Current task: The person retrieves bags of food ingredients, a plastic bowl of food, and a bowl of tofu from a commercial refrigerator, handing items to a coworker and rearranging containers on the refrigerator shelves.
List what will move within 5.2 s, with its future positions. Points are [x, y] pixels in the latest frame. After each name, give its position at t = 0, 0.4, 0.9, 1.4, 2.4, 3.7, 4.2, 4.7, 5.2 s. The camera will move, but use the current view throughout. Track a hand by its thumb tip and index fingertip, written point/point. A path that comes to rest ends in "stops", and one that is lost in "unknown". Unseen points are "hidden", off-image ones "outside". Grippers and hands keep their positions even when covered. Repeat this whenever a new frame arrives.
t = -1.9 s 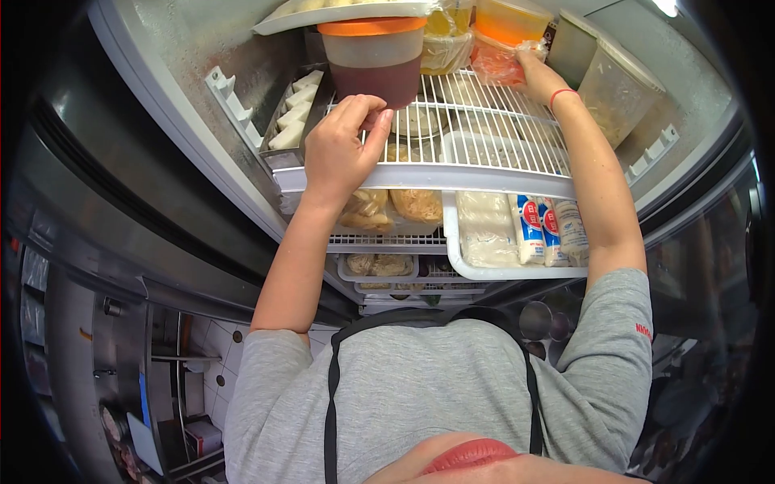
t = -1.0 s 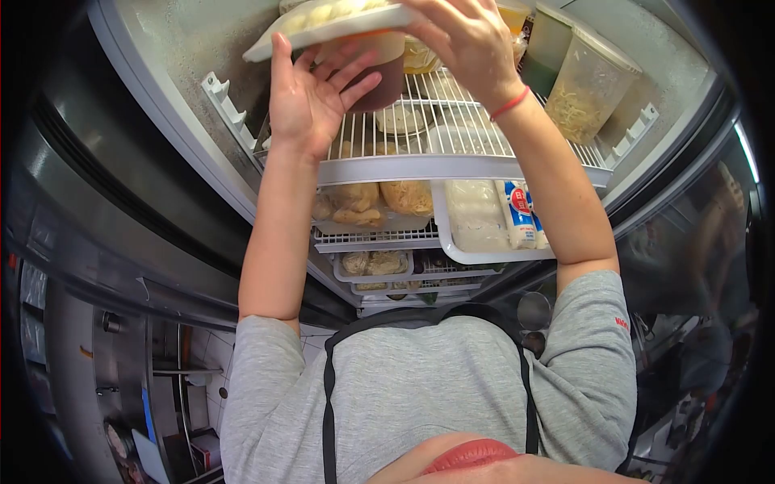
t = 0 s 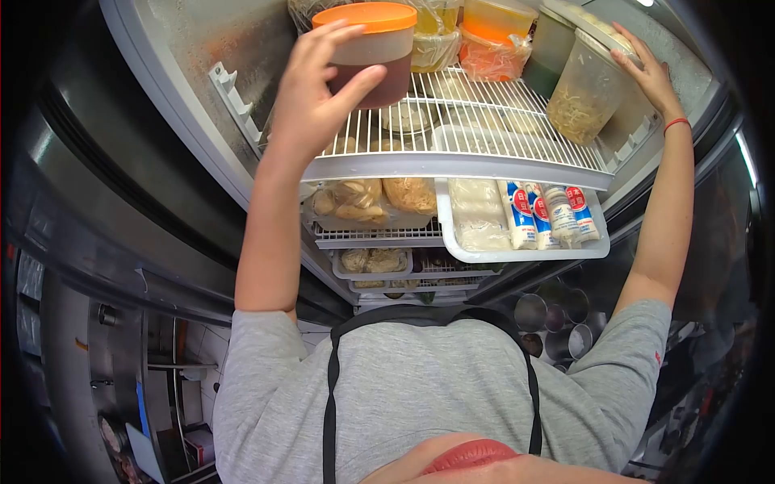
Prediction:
plastic-wrapped white food tray: [593, 27] [603, 36] [603, 36] [603, 36] [603, 36] [606, 36] [594, 27] [610, 40] [610, 40]
orange-lidded tub of dark red liquid: [367, 54] [367, 54] [360, 55] [408, 64] [457, 73] [315, 53] stops
long metal tray of tofu slices: [294, 109] [296, 107] [297, 109] [305, 107] [311, 135] [287, 155] [303, 149] stops
stacked tubs of orange food: [495, 39] [495, 39] [495, 39] [495, 39] [495, 39] [495, 39] [495, 39] [494, 38] [518, 60]
left hand: [379, 72]/[361, 30] [311, 155]/[293, 131] [312, 147]/[292, 133] [330, 136]/[300, 138] [302, 159]/[269, 145] [309, 211]/[243, 190] [315, 199]/[258, 179] [313, 197]/[258, 176] [312, 193]/[258, 169]
right hand: [614, 53]/[614, 25] [535, 74]/[527, 42] [382, 51]/[385, 10] [443, 49]/[458, 24] [493, 74]/[508, 36] [607, 65]/[621, 31] [591, 39]/[611, 18] [502, 58]/[501, 44] [518, 75]/[531, 71]

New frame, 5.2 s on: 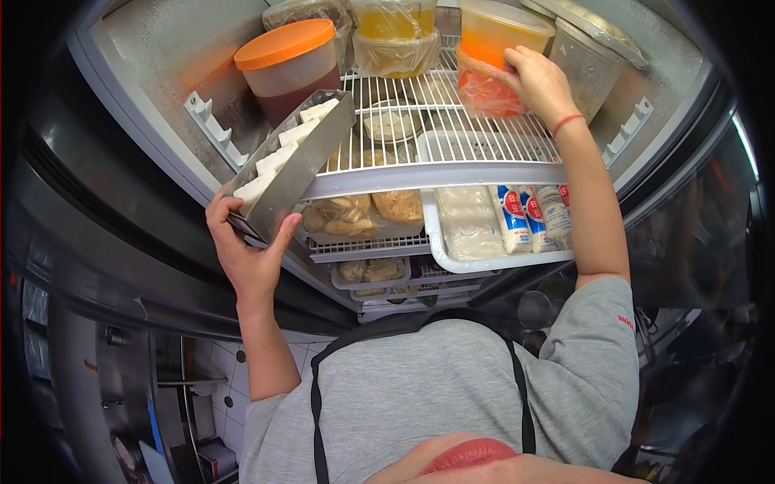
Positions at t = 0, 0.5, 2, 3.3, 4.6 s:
long metal tray of tofu slices: [292, 163] [298, 157] [295, 152] stops
stacked tubs of orange food: [498, 58] [511, 61] [511, 61] [511, 61] [467, 35]
stacked wrapped tubs of yellow food: [395, 36] [389, 28] [444, 26] [399, 31] [390, 39]
left hand: [295, 216]/[239, 198] [300, 206]/[243, 181] [299, 200]/[245, 176] [300, 193]/[246, 171] [298, 193]/[246, 171]
right hand: [500, 74]/[513, 68] [394, 64]/[392, 61] [397, 65]/[395, 57] [376, 51]/[376, 44] [483, 47]/[483, 42]

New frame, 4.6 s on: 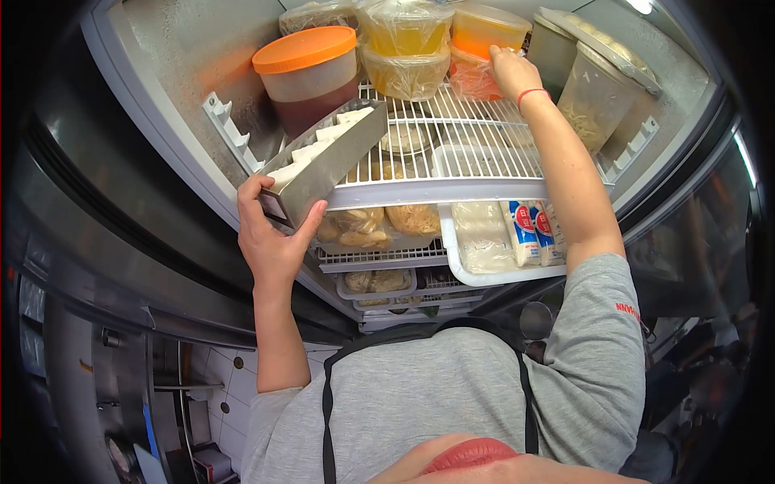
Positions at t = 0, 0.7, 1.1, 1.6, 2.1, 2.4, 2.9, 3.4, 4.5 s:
orange-lidded tub of dark red liquid: [309, 77] [305, 56] [311, 105] [331, 107] stops
long metal tray of tofu slices: [322, 157] [266, 146] [250, 47] [274, 44] [271, 42] [245, 57] stops
stacked tubs of orange food: [484, 51] [500, 89] stops
clear bag of pale food chunks: [356, 229] [356, 229] [356, 229] [356, 229] [356, 229] [356, 229] [356, 229] [355, 223] [326, 271]
left hand: [320, 204]/[267, 179] [282, 215]/[181, 200] [287, 65]/[191, 52] [311, 69]/[237, 52] [325, 67]/[252, 35] [364, 153]/[287, 124] [374, 238]/[373, 230] [386, 245]/[381, 233] [264, 232]/[266, 225]
right hand: [499, 63]/[498, 58] [347, 64]/[348, 36] [329, 81]/[332, 49] [359, 122]/[365, 71] [410, 142]/[393, 110] [590, 241]/[588, 215] [603, 237]/[615, 228] [594, 256]/[616, 238] [572, 263]/[603, 235]

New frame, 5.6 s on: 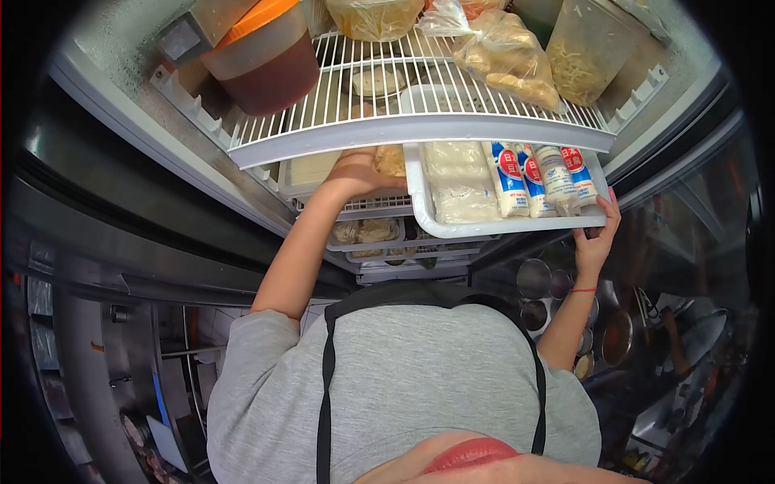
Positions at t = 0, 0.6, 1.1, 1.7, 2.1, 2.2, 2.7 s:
clear bag of shredded yellow food: [390, 161] [322, 139] [542, 35] stops
steel bowl of tofu cubes: [378, 81] [378, 81] [378, 81] [378, 81] [369, 87] [357, 98] [319, 210]
left hand: [404, 181]/[378, 144] [235, 130]/[270, 95] [538, 38]/[521, 3] [351, 145]/[344, 141] [350, 109]/[345, 95] [338, 125]/[333, 110] [264, 277]/[259, 259]
right hand: [569, 218]/[600, 194] [568, 219]/[599, 196] [567, 220]/[599, 197] [572, 221]/[597, 214] [571, 224]/[595, 220] [569, 225]/[594, 221] [568, 225]/[590, 225]

